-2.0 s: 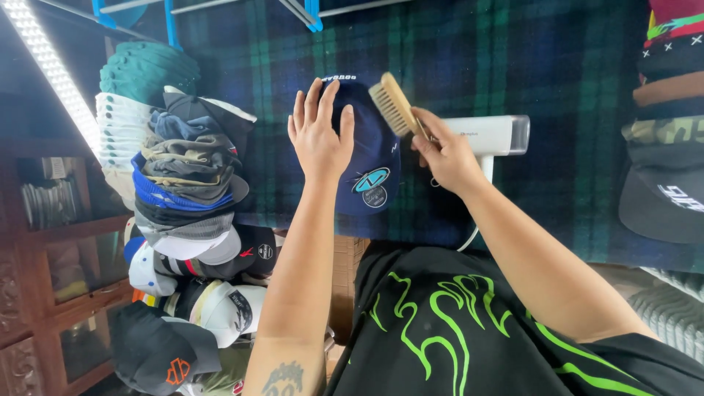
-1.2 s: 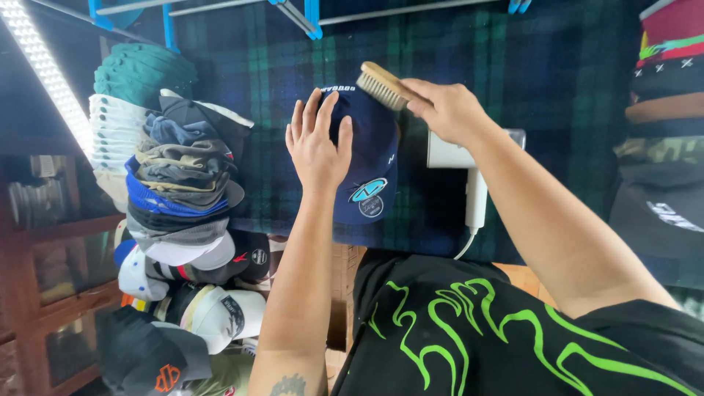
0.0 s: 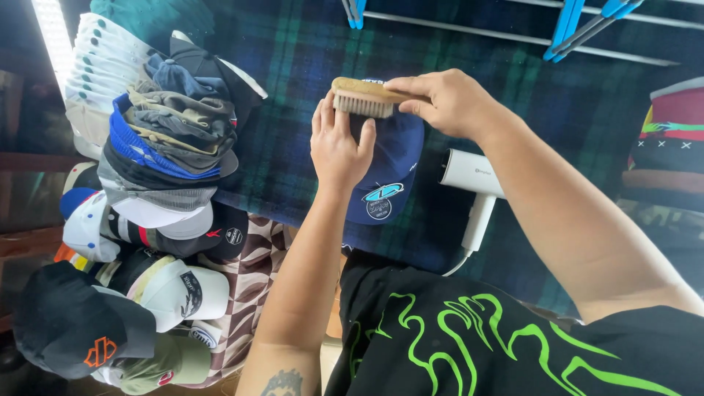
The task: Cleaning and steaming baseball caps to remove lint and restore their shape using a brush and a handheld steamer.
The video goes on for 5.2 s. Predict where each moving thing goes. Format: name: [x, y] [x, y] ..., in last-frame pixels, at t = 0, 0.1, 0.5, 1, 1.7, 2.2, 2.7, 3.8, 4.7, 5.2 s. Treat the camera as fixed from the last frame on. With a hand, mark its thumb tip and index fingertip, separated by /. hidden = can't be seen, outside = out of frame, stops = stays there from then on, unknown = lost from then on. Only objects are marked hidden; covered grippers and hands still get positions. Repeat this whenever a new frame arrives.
wooden bristle brush: [366, 96] [376, 77] [395, 75] [427, 102] [428, 100] [432, 99] [410, 73] [343, 86] [310, 104] [364, 75]
left hand: [367, 122]/[344, 92] [367, 121]/[341, 91] [368, 120]/[341, 91] [369, 122]/[342, 90] [372, 120]/[343, 90] [372, 119]/[343, 91] [380, 136]/[341, 93] [331, 141]/[318, 110] [310, 135]/[307, 116] [303, 135]/[309, 128]
right hand: [405, 107]/[388, 85] [410, 93]/[399, 73] [433, 86]/[422, 70] [452, 110]/[445, 98] [450, 120]/[444, 104] [452, 135]/[452, 112] [429, 111]/[424, 86] [369, 76]/[366, 65] [319, 80]/[331, 82] [366, 53]/[382, 53]

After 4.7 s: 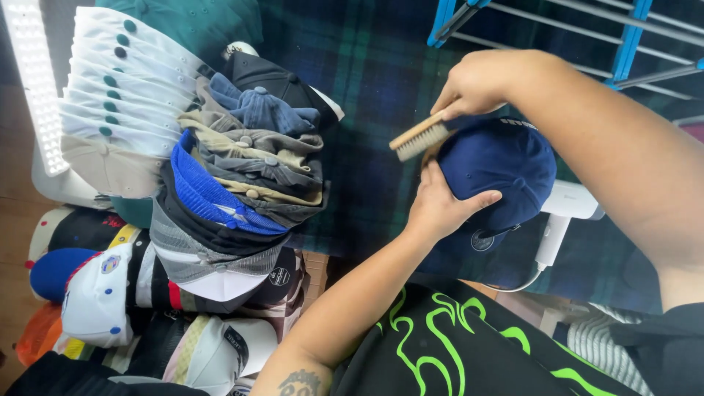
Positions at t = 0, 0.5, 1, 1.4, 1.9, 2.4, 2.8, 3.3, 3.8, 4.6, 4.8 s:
wooden bristle brush: [421, 136] [477, 106] [506, 107] [534, 120] [557, 136] [579, 137] [576, 140] [545, 183] [531, 203] [542, 202] [553, 189]
left hand: [497, 192]/[428, 153] [490, 193]/[425, 165] [492, 193]/[428, 163] [497, 193]/[435, 159] [497, 194]/[440, 158] [503, 194]/[452, 166] [509, 195]/[452, 175] [502, 194]/[438, 183] [488, 210]/[453, 182] [490, 225]/[469, 195] [491, 240]/[470, 212]
right hand: [446, 115]/[444, 112] [492, 85]/[498, 83] [543, 100]/[535, 102] [566, 124]/[560, 131] [583, 165]/[572, 160] [595, 174]/[601, 151] [586, 182]/[603, 159] [570, 217]/[575, 204] [562, 223]/[573, 208] [538, 233]/[547, 208] [541, 229]/[560, 200]

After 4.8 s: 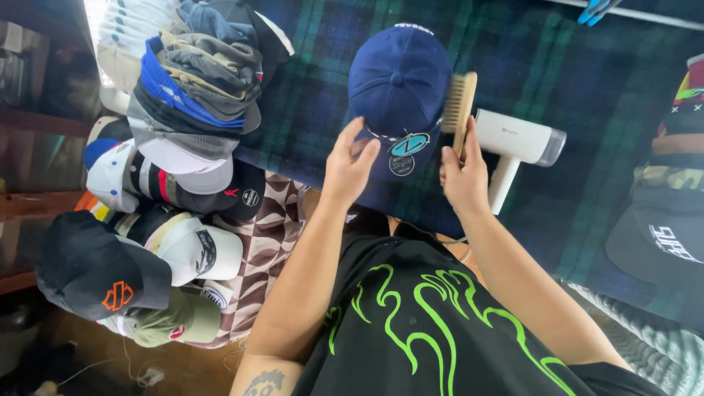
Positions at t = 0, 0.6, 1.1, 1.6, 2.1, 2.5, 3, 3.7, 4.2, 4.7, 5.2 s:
wooden bristle brush: [460, 107] [343, 100] [379, 98] [321, 58] [333, 85] [331, 80] [349, 65] [329, 44] [332, 84] [340, 106] [400, 130]
left hand: [375, 142]/[360, 116] [359, 127]/[361, 113] [357, 123]/[357, 85] [323, 97]/[323, 65] [327, 107]/[329, 85] [323, 106]/[326, 84] [336, 69]/[345, 51] [319, 84]/[324, 58] [337, 132]/[337, 106] [346, 151]/[337, 127] [395, 167]/[389, 144]
right hand: [448, 150]/[472, 121] [346, 163]/[354, 124] [424, 76]/[414, 60] [418, 70]/[406, 50] [416, 73]/[404, 50] [418, 73]/[405, 51] [417, 73]/[405, 52] [419, 74]/[408, 52] [413, 70]/[415, 45] [415, 69]/[420, 40] [417, 63]/[422, 34]

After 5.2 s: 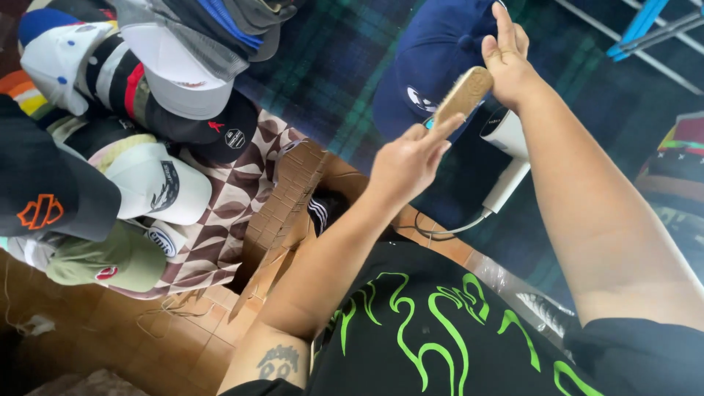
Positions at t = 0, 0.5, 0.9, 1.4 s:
wooden bristle brush: [463, 97] [426, 39] [449, 12] [456, 5]
left hand: [439, 137]/[451, 108] [421, 89]/[417, 54] [425, 62]/[433, 26] [430, 52]/[441, 14]

